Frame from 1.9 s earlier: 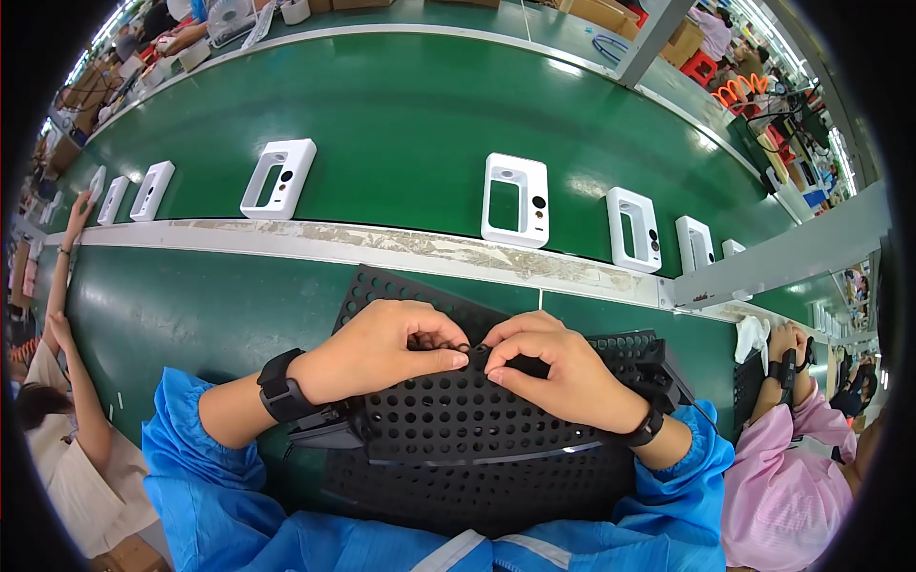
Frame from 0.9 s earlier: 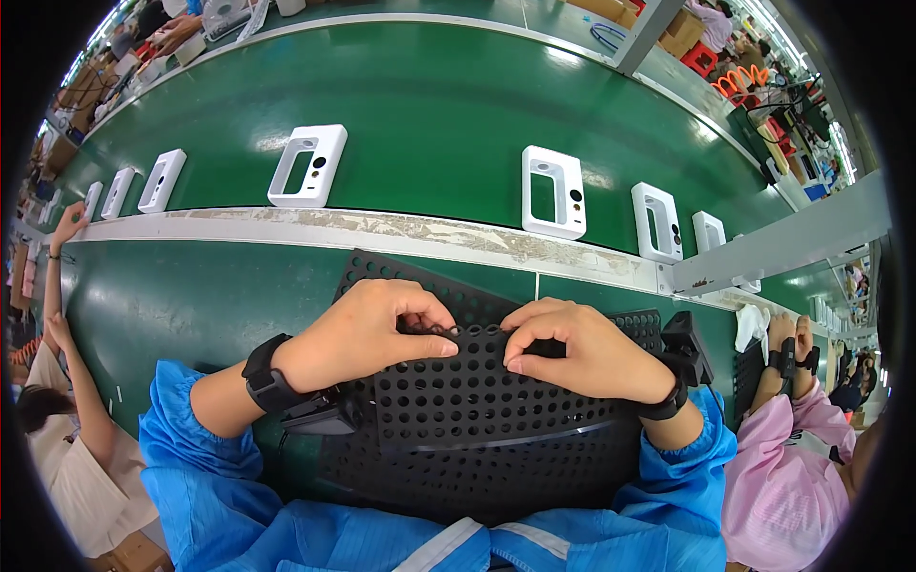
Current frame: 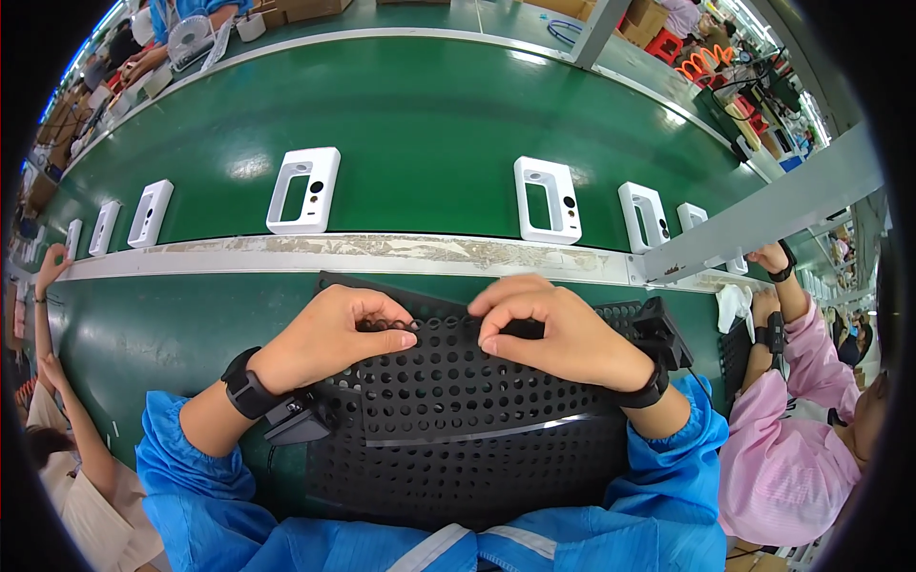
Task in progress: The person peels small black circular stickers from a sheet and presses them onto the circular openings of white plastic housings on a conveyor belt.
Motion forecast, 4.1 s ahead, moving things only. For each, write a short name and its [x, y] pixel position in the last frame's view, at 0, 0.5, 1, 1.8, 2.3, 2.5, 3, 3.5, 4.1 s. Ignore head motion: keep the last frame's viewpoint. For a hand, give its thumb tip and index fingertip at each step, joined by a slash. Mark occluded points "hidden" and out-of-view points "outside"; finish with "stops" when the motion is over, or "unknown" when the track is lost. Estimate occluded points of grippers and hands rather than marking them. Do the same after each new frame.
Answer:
black perforated sticker sheet: [494, 380] [490, 383] [484, 386] [474, 392] [465, 384] stops
black ring sticker: [481, 345] [436, 418] [447, 425] [466, 376] [438, 208] [449, 198] [472, 202] [493, 202] [597, 204]
right hand: [489, 349]/[488, 340] [453, 422]/[449, 416] [461, 428]/[451, 424] [461, 379]/[456, 370] [427, 203]/[427, 203] [435, 198]/[434, 198] [457, 200]/[456, 203] [491, 226]/[483, 197] [461, 335]/[456, 319]

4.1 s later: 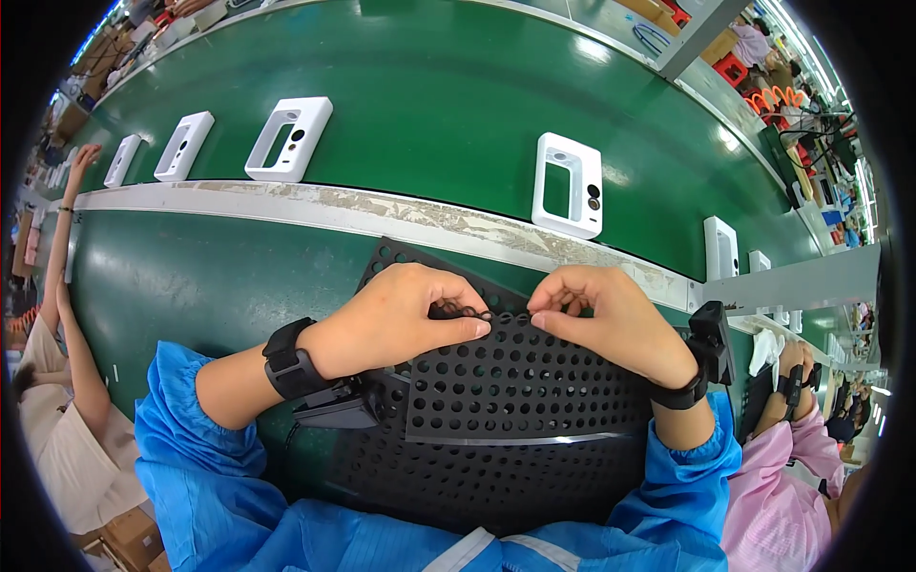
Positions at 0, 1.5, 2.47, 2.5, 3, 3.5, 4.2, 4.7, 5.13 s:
black perforated sticker sheet: [530, 380] [542, 395] [595, 336] [599, 335] [581, 321] [564, 313] [558, 374] stops
black ring sticker: [527, 315] [553, 330] hidden hidden hidden hidden [555, 314] [549, 306] [549, 307]
left hand: [478, 334]/[477, 321] [499, 341]/[489, 326] [545, 281]/[530, 273] [547, 284]/[530, 274] [559, 289]/[537, 269] [496, 284]/[485, 278] [494, 326]/[492, 308] [487, 320]/[485, 304] [486, 319]/[484, 306]
right hand: [537, 327]/[532, 308] [561, 328]/[556, 327] [577, 275]/[573, 270] [579, 276]/[574, 271] [576, 259]/[569, 250] [542, 274]/[544, 271] [558, 317]/[552, 310] [550, 310]/[545, 307] [550, 310]/[544, 306]

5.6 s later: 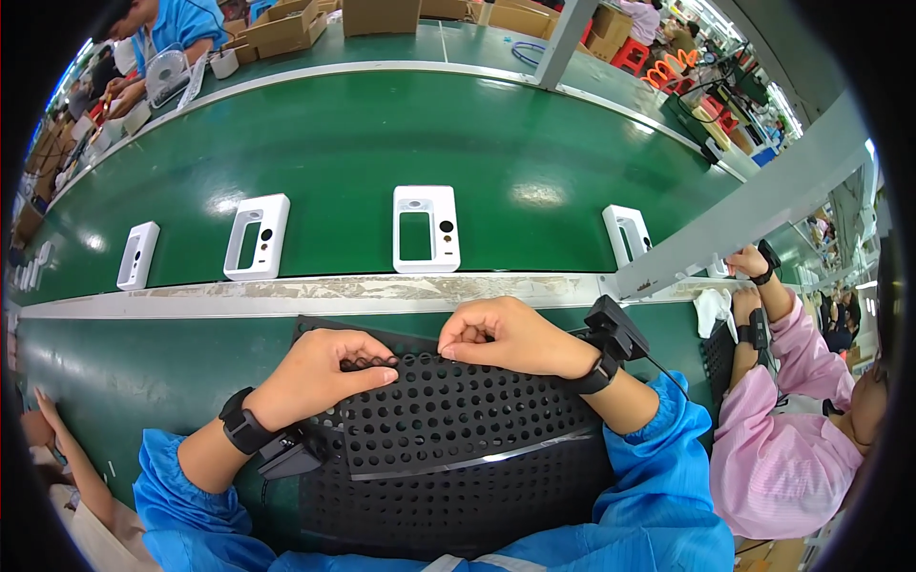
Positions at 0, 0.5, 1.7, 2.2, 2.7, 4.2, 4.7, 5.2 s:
black perforated sticker sheet: [472, 410] [470, 410] hidden [473, 405] [461, 416] [470, 402] [476, 393] [464, 391]
black ring sticker: [439, 353] [437, 354] [520, 240] [536, 242] [630, 244] stops
black ring sticker: hidden hidden hidden hidden hidden [421, 347] [427, 328] [406, 331]
right hand: [446, 354]/[447, 351] [443, 356]/[446, 353] [525, 236]/[525, 234] [540, 236]/[538, 234] [425, 370]/[414, 340] [443, 353]/[442, 344] [439, 332]/[437, 329] [419, 338]/[416, 334]

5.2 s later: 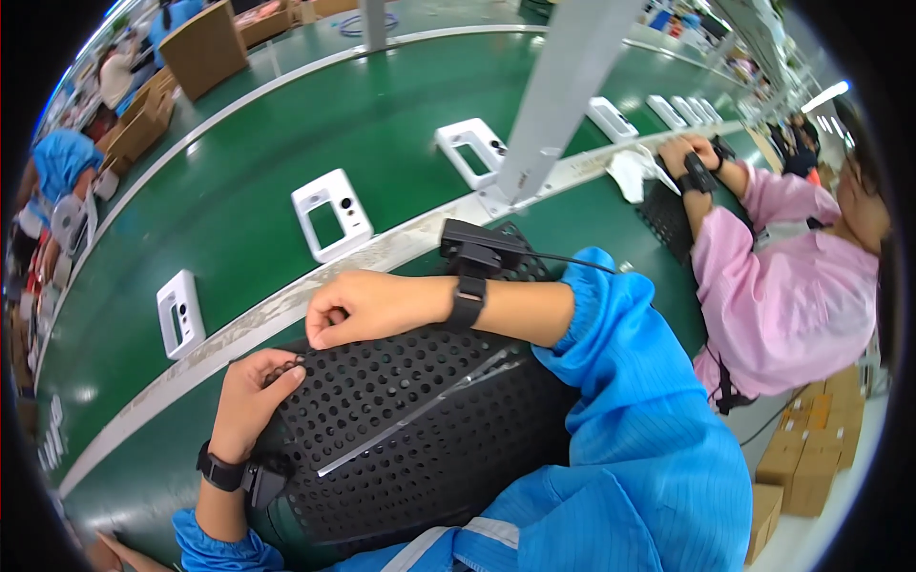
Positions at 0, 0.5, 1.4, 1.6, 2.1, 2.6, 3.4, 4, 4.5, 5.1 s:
black perforated sticker sheet: [398, 375] [388, 388] [405, 380] [411, 378] [409, 377] [396, 382] [380, 399] [388, 392] stops
black ring sticker: [312, 346] [292, 355] [315, 340] [318, 337] [317, 338] [305, 350] [304, 370] [297, 258] [320, 244] [331, 235]
left hand: [299, 373]/[299, 365] [306, 387]/[305, 376] [320, 376]/[320, 367] [314, 376]/[315, 367] [311, 373]/[311, 364] [307, 383]/[307, 374] [312, 393]/[314, 381] stops
right hand: [324, 347]/[325, 343] [322, 347]/[323, 346] [339, 333]/[340, 333] [331, 334]/[334, 334] [330, 334]/[331, 333] [324, 343]/[328, 342] [332, 348]/[331, 349] [326, 241]/[328, 240] [336, 229]/[338, 228] [345, 219]/[346, 221]

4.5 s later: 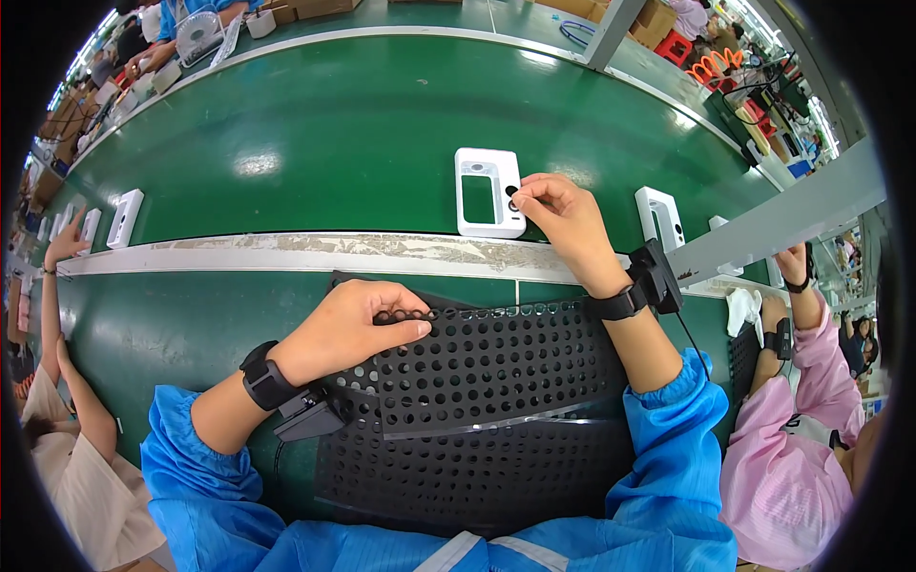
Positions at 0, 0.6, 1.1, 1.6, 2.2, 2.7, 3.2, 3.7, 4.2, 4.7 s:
black perforated sticker sheet: [501, 369] [499, 369] [500, 369] [503, 367] [506, 368] [502, 371] [491, 370] [500, 363] [512, 366] [513, 385]
white plastic housing: [490, 193] [490, 193] [490, 193] [490, 193] [490, 193] [566, 202] [595, 212] [595, 212] [619, 207] [434, 344]
black ring sticker: [514, 203] [524, 202] [537, 200] [559, 204] [579, 205] [596, 215] [619, 228] [619, 228] [592, 268] [538, 337]
left hand: [424, 331]/[426, 322] [425, 332]/[427, 321] [425, 332]/[425, 321] [425, 331]/[426, 320] [425, 330]/[425, 320] [421, 331]/[423, 321] [424, 334]/[432, 312] [418, 323]/[425, 308] [417, 323]/[418, 267] [394, 343]/[437, 246]
right hand: [519, 198]/[517, 198] [529, 194]/[525, 196] [541, 193]/[539, 196] [565, 201]/[561, 200] [583, 195]/[577, 190] [553, 244]/[560, 223] [471, 333]/[471, 307] [473, 321]/[478, 304] [598, 227]/[614, 221] [493, 427]/[487, 410]

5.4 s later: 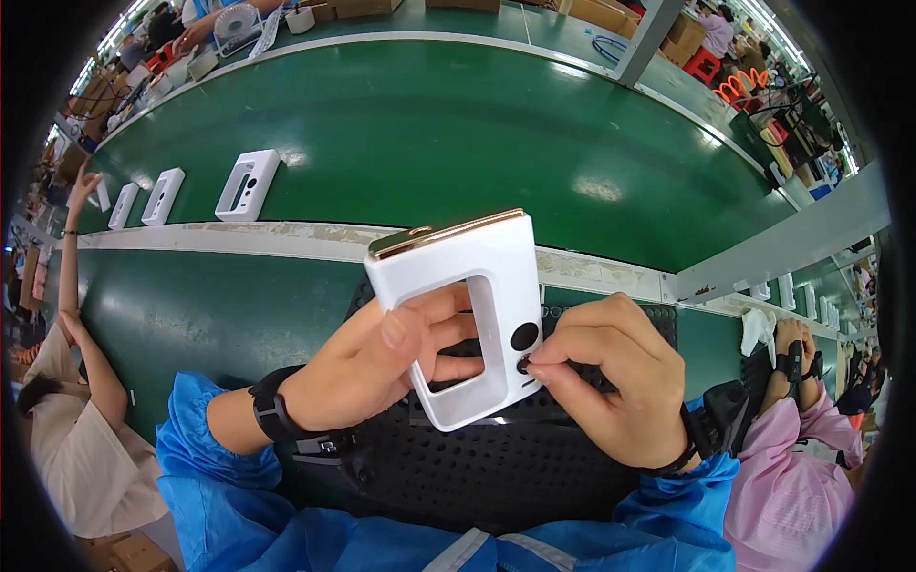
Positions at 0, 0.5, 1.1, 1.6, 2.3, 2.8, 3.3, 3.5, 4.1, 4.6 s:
black perforated sticker sheet: [551, 383] [551, 383] [551, 383] [551, 383] [528, 366] [511, 363] [517, 358] stops
white plastic housing: [461, 320] [464, 332] [468, 331] [475, 324] [595, 182] [643, 192] stops
black ring sticker: [525, 365] [523, 388] [520, 379] [534, 369] [619, 189] [664, 204] stops
left hand: [385, 298]/[476, 236] [391, 279]/[494, 267] [401, 287]/[490, 268] [417, 318]/[488, 260] [446, 346]/[436, 294] [450, 325]/[441, 294] [455, 304]/[457, 293] [458, 309]/[460, 301] stops
right hand: [542, 375]/[543, 357] [538, 389]/[539, 377] [531, 379]/[538, 365] [532, 352]/[551, 272] [599, 192]/[607, 203] [508, 325]/[508, 272] [522, 316]/[522, 305] [521, 318]/[520, 311] [515, 294]/[513, 291] [515, 297]/[511, 290]

